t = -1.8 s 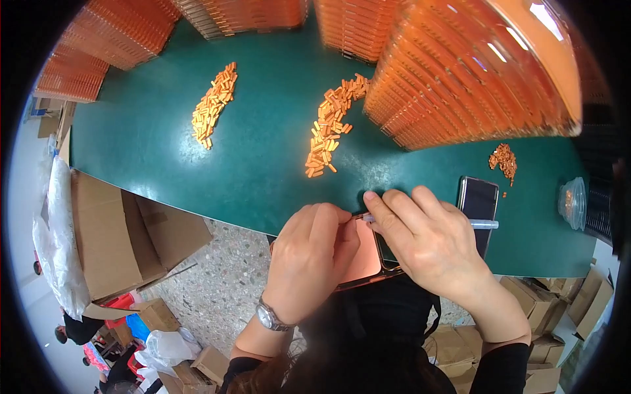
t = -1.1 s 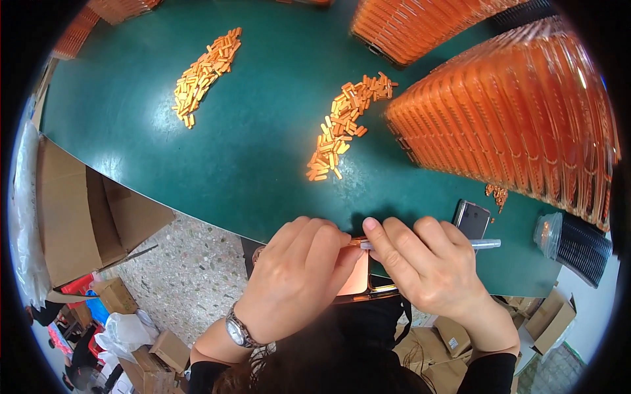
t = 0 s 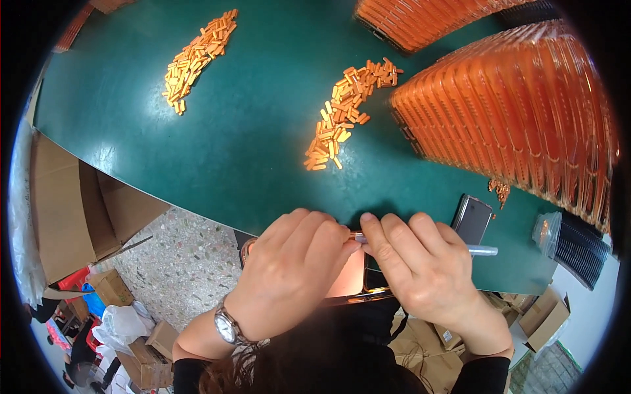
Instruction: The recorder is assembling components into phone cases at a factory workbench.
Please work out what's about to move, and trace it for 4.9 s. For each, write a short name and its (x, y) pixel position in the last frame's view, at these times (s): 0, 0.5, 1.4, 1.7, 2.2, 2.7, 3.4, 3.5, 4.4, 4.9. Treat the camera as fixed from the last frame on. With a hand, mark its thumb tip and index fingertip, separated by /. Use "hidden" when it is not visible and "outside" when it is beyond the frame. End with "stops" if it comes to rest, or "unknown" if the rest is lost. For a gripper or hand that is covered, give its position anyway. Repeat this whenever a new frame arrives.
light blue pen-like tool: (427, 244) (422, 247) (402, 205) (366, 196) (379, 199) (388, 231) (424, 233) (431, 235) (445, 236) (507, 238)
orange phone case with clear rim: (330, 269) (331, 266) (293, 272) (286, 265) (285, 262) (295, 263) (339, 270) (344, 270) (353, 262) (384, 296)
small orange button piece: (338, 164) (338, 164) (338, 164) (335, 159) (338, 179) hidden hidden hidden hidden hidden
left hand: (346, 244)/(339, 234) (339, 241)/(334, 235) (298, 271)/(283, 268) (291, 255)/(272, 255) (291, 242)/(287, 232) (296, 233)/(289, 228) (354, 234)/(348, 224) (351, 231)/(351, 223) (361, 228)/(347, 228) (385, 250)/(400, 246)
right hand: (386, 251)/(374, 220) (371, 247)/(368, 216) (362, 184)/(367, 172) (349, 168)/(351, 163) (355, 184)/(357, 174) (346, 232)/(338, 221) (385, 237)/(387, 224) (393, 233)/(398, 217) (388, 238)/(394, 217) (502, 224)/(502, 217)

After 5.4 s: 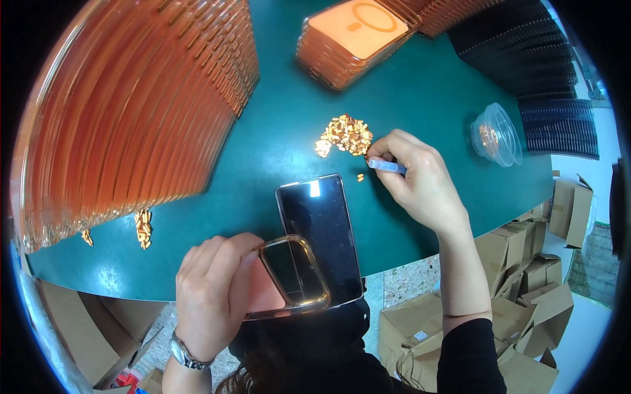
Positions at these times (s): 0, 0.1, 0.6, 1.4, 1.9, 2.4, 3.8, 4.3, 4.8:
light blue pen-like tool: (390, 167) (391, 165) (382, 232) (336, 129) (296, 167) (280, 255) (301, 252) (313, 272) (395, 166)
orange phone case with clear rim: (261, 281) (258, 279) (261, 291) (224, 298) (225, 296) (222, 298) (223, 301) (221, 327) (167, 347)
left hand: (248, 255)/(253, 244) (247, 252)/(250, 242) (258, 257)/(262, 252) (220, 267)/(221, 264) (225, 262)/(222, 261) (224, 264)/(221, 263) (232, 277)/(220, 276) (218, 309)/(206, 302) outside/(153, 321)
right hand: (379, 160)/(378, 155) (378, 162)/(380, 157) (341, 229)/(345, 221) (313, 136)/(310, 128) (283, 178)/(280, 170) (248, 264)/(247, 258) (258, 270)/(244, 247) (269, 289)/(244, 271) (364, 143)/(388, 85)

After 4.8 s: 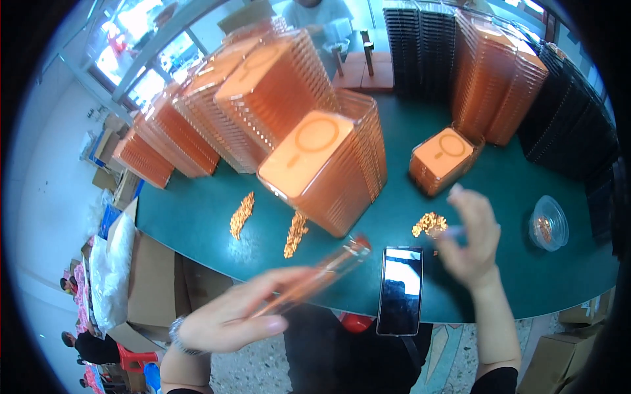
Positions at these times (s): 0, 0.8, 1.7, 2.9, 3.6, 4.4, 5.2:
light blue pen-like tool: (449, 233) (495, 177) (495, 247) (472, 251) (400, 281) (385, 280) (388, 280)
orange phone case with clear rim: (306, 283) (311, 135) (300, 134) (300, 134) hidden hidden hidden
orange phone case with clear rim: (447, 150) (447, 150) (426, 223) (352, 310) (351, 306) (331, 304) (331, 304)
left hand: (286, 325)/(304, 270) (324, 183)/(305, 106) (387, 309)/(408, 296) (351, 280)/(357, 274) (355, 276)/(359, 274) (346, 280)/(334, 280) (345, 282)/(332, 282)
right hand: (437, 222)/(444, 192) (485, 167)/(479, 141) (471, 226)/(472, 203) (458, 250)/(460, 247) (380, 283)/(377, 277) (366, 283)/(361, 270) (358, 285)/(359, 274)

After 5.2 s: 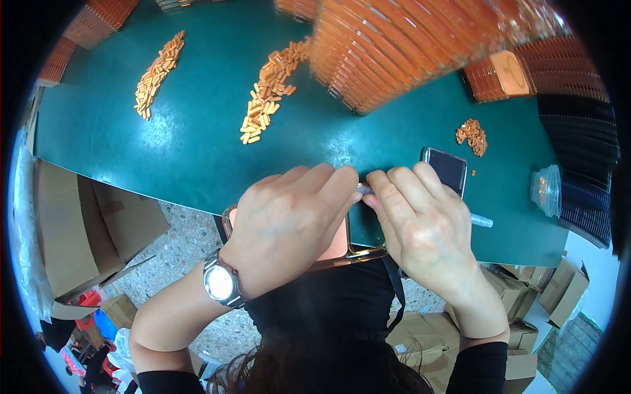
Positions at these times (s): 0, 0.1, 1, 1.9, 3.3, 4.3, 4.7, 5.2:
light blue pen-like tool: (426, 205) (421, 207) (333, 150) (360, 201) (187, 107) (327, 190) (379, 211) (397, 207)
orange phone case with clear rim: (315, 229) (308, 235) (241, 246) (285, 242) (255, 237) (256, 238) (307, 251) (330, 245)
left hand: (351, 198)/(329, 198) (344, 207)/(325, 204) (242, 218)/(244, 203) (291, 203)/(269, 206) (259, 215)/(258, 203) (254, 199)/(265, 191) (301, 206)/(304, 185) (321, 205)/(326, 183)
right hand: (370, 204)/(375, 186) (365, 212)/(372, 189) (316, 140)/(306, 126) (327, 204)/(317, 190) (186, 105)/(167, 100) (295, 207)/(284, 187) (341, 217)/(336, 203) (364, 211)/(364, 200)

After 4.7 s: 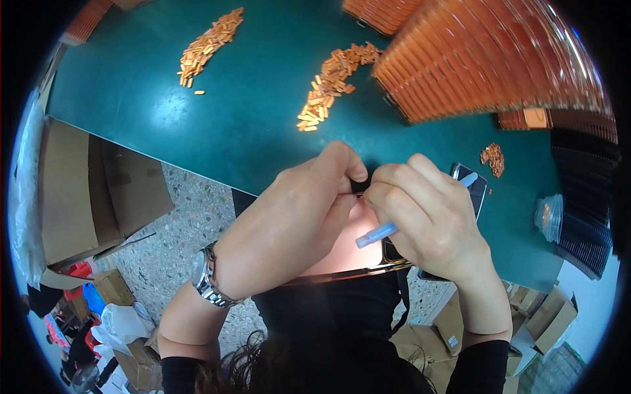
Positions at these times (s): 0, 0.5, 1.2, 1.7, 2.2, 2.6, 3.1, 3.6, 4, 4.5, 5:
light blue pen-like tool: (417, 210) (428, 209) (446, 206) (442, 211) (534, 244) (537, 155) (532, 145) (530, 139) (562, 170) (525, 236) (242, 92)
orange phone case with clear rim: (345, 240) (364, 238) (363, 237) (362, 234) (453, 268) hidden hidden hidden hidden hidden hidden
orange phone case with clear rim: (536, 118) (536, 118) (536, 118) (536, 118) (536, 118) (536, 118) (527, 102) (537, 102) (578, 119) (483, 211) (257, 265)
orange phone case with clear rim: hidden hidden hidden hidden hidden hidden hidden (504, 109) (538, 110) (534, 106) (534, 106)
left hand: (343, 197)/(349, 176) (358, 199)/(368, 178) (366, 202)/(367, 185) (366, 206)/(372, 191) (428, 318)/(404, 239) unknown
right hand: (380, 211)/(380, 197) (397, 209)/(401, 198) (404, 209)/(404, 180) (395, 215)/(397, 201) (476, 239)/(502, 230) (532, 139)/(546, 119) (523, 130)/(535, 108) (527, 128)/(539, 112) (555, 147)/(572, 137) (495, 217)/(508, 197) (229, 103)/(232, 98)

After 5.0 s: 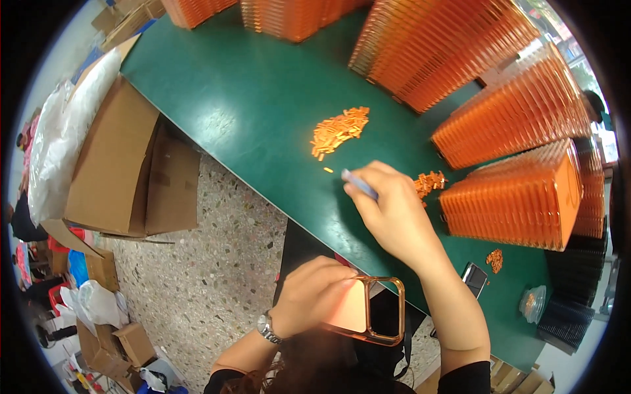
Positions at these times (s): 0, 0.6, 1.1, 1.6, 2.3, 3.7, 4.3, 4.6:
light blue pen-like tool: (364, 187) (375, 219) (449, 292) (457, 293) (453, 290) (438, 281) (458, 290) (453, 291)
orange phone case with clear rim: (355, 307) (345, 288) (411, 303) (410, 300) (403, 301) (394, 294) (410, 295) (407, 295)
small orange button piece: (328, 169) (348, 214) hidden hidden hidden hidden hidden hidden
left hand: (347, 278)/(352, 271) (338, 269)/(336, 261) (409, 283)/(406, 278) (407, 281)/(404, 277) (401, 286)/(399, 281) (387, 272)/(387, 269) (413, 276)/(411, 275) (412, 278)/(412, 274)
right hand: (354, 192)/(352, 186) (362, 221)/(366, 212) (428, 290)/(431, 280) (429, 293)/(436, 272) (424, 291)/(428, 272) (410, 278)/(419, 277) (430, 286)/(438, 266) (425, 287)/(431, 275)

